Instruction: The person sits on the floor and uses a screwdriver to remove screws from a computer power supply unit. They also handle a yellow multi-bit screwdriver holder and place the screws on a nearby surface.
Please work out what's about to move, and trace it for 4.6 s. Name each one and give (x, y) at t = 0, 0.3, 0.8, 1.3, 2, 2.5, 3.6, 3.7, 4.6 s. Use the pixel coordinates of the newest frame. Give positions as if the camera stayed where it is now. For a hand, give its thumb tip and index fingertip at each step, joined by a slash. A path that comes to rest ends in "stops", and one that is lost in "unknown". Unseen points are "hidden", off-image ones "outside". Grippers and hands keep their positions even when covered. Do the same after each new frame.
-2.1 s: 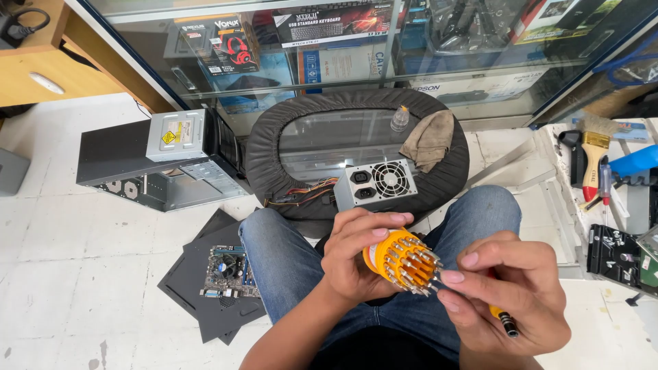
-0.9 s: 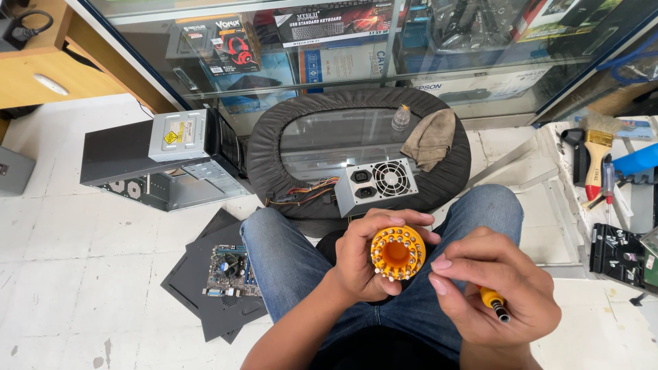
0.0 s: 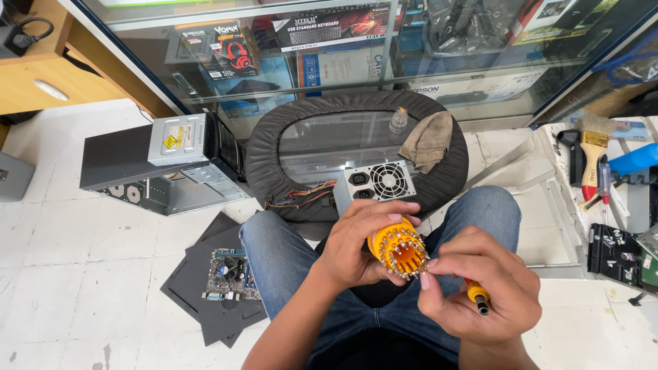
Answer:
yellow screwdriver bit holder: (397, 249) (398, 246) (386, 246) (400, 269) (391, 253) (380, 243) (381, 233) stops
red and yellow screwdriver handle: (476, 292) (493, 300) (500, 292) (501, 293) (496, 291) (489, 292) (455, 287) (455, 285) (461, 277)
small metal screwdriver bit: (423, 268) (450, 279) (464, 266) (456, 266) (454, 265) (449, 267) (413, 250) hidden hidden
left hand: (402, 285)/(400, 218) (400, 280)/(403, 223) (364, 272)/(396, 220) (392, 309)/(406, 242) (405, 295)/(386, 229) (405, 280)/(371, 220) (409, 255)/(357, 219) (409, 253)/(358, 218) (396, 244)/(355, 219)
right hand: (422, 264)/(432, 259) (451, 282)/(467, 275) (462, 263)/(474, 263) (453, 266)/(479, 261) (450, 265)/(471, 259) (445, 269)/(461, 255) (408, 253)/(419, 248) (408, 252)/(417, 248) (403, 250)/(417, 247)

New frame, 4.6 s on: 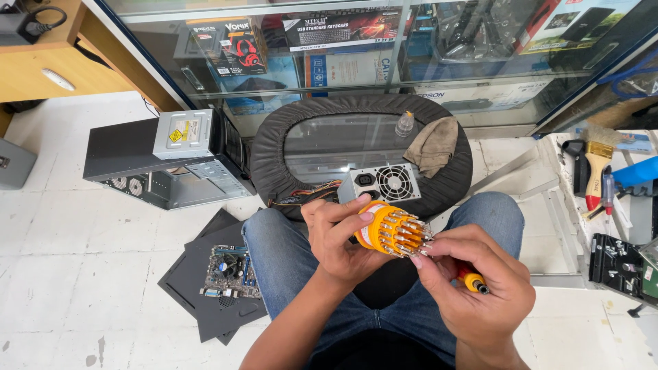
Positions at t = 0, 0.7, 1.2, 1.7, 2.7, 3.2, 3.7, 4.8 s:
yellow screwdriver bit holder: (391, 229) (393, 225) (387, 217) (315, 147) (329, 158) stops
red and yellow screwdriver handle: (472, 280) (477, 279) (495, 274) (505, 235) (494, 229) (466, 235) (441, 240) (435, 211)
small metal screwdriver bit: hidden (421, 250) (434, 245) (455, 206) (445, 205) (425, 217) (416, 229) (414, 193)
left hand: (407, 245)/(367, 218) (405, 236)/(371, 214) (405, 235)/(368, 201) (327, 152)/(309, 136) (335, 148)/(323, 127) (419, 220)/(432, 202) (417, 201)/(426, 198) (396, 196)/(396, 156)
right hand: (414, 251)/(428, 248) (421, 250)/(434, 252) (440, 249)/(456, 248) (458, 211)/(469, 210) (449, 209)/(460, 205) (419, 219)/(428, 213) (415, 215)/(413, 210) (413, 200)/(414, 200)

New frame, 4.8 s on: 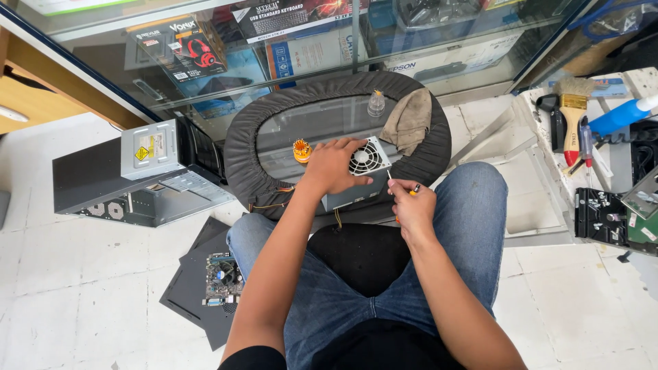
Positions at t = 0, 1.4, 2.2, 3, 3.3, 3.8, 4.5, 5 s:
red and yellow screwdriver handle: (413, 191) (411, 191) (421, 200) (394, 212) (386, 211) (389, 208) stops
small metal screwdriver bit: (390, 176) (391, 174) (395, 179) (359, 202) hidden hidden hidden hidden
left hand: (371, 183)/(366, 141) (371, 183)/(367, 141) (379, 182)/(369, 144) (359, 206)/(357, 198) (310, 179)/(305, 174) (303, 159)/(302, 156) stops
right hand: (390, 184)/(391, 183) (393, 181)/(396, 178) (394, 181)/(398, 177) (363, 205)/(363, 199) (356, 207)/(357, 198) (361, 203)/(363, 197) stops

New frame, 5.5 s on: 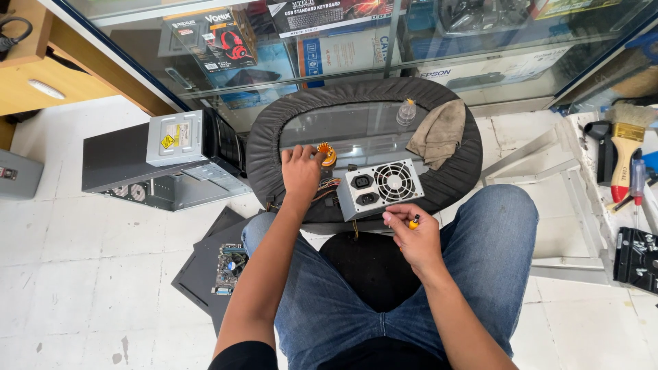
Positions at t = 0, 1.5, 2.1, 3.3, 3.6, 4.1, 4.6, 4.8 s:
red and yellow screwdriver handle: (413, 224) (436, 294) (460, 321) (447, 208) (430, 194) (418, 184) stops
grey computer power supply: (380, 188) (380, 188) (380, 188) (381, 185) (373, 177) stops
small metal screwdriver bit: hidden (405, 289) (438, 340) (443, 184) (418, 179) (406, 168) stops
left hand: (322, 159)/(322, 159) (395, 291)/(403, 281) (431, 338)/(439, 327) (395, 198)/(394, 149) (386, 179)/(383, 137) stops
right hand: (384, 215)/(387, 208) (415, 290)/(446, 252) (435, 318)/(457, 306) (447, 193)/(443, 183) (422, 188)/(419, 178) (409, 175)/(406, 165) (408, 179)/(407, 170) (409, 181)/(407, 170)

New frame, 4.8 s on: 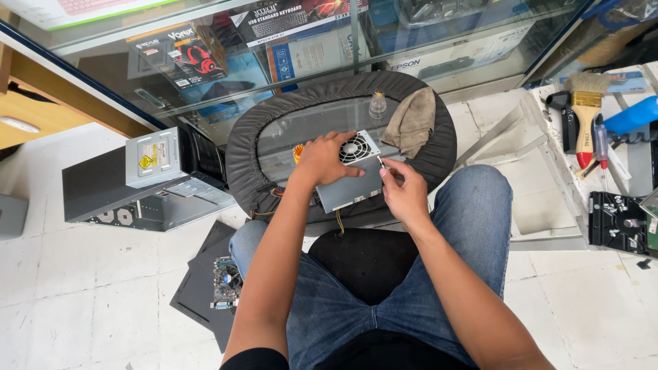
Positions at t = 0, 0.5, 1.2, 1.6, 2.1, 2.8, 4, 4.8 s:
yellow screwdriver bit holder: (299, 153) (299, 153) (299, 153) (299, 153) (299, 153) (299, 153) (328, 258) (327, 319)
red and yellow screwdriver handle: (394, 176) (399, 184) (403, 195) (391, 197) (385, 197) (396, 192) (394, 270) (426, 337)
small metal screwdriver bit: (380, 160) (389, 170) (385, 181) (371, 185) hidden hidden (358, 264) (375, 306)
left hand: (362, 175)/(354, 133) (366, 186)/(361, 139) (376, 177)/(375, 162) (368, 187)/(364, 180) (364, 189)/(360, 187) (293, 143)/(289, 128) (351, 277)/(326, 229) (363, 329)/(324, 290)
right hand: (383, 172)/(380, 161) (391, 179)/(393, 169) (388, 188)/(387, 180) (378, 189)/(377, 180) (376, 189)/(374, 184) (384, 179)/(382, 179) (363, 263)/(363, 256) (386, 313)/(391, 306)

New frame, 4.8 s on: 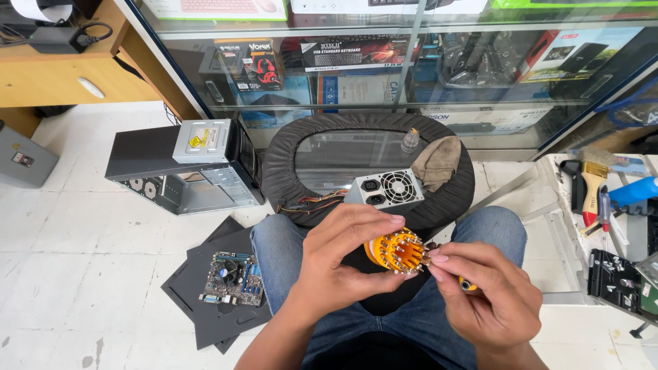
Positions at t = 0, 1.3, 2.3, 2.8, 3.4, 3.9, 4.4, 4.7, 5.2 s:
yellow screwdriver bit holder: (395, 250) (402, 250) (410, 248) (390, 251) (390, 252) (389, 256) (387, 253) (387, 253) (391, 250)
red and yellow screwdriver handle: (468, 284) (463, 274) (456, 293) (447, 294) (439, 290) (443, 291) (444, 292) (446, 293) (449, 287)
left hand: (418, 268)/(400, 224) (432, 265)/(399, 226) (414, 273)/(404, 233) (375, 270)/(388, 225) (391, 280)/(403, 214) (394, 289)/(400, 222) (389, 299)/(397, 222) (394, 298)/(395, 224) (404, 294)/(395, 222)
right hand: (435, 263)/(441, 258) (441, 262)/(453, 246) (423, 277)/(445, 268) (410, 273)/(427, 268) (401, 273)/(421, 263) (413, 271)/(421, 264) (411, 270)/(423, 268) stops

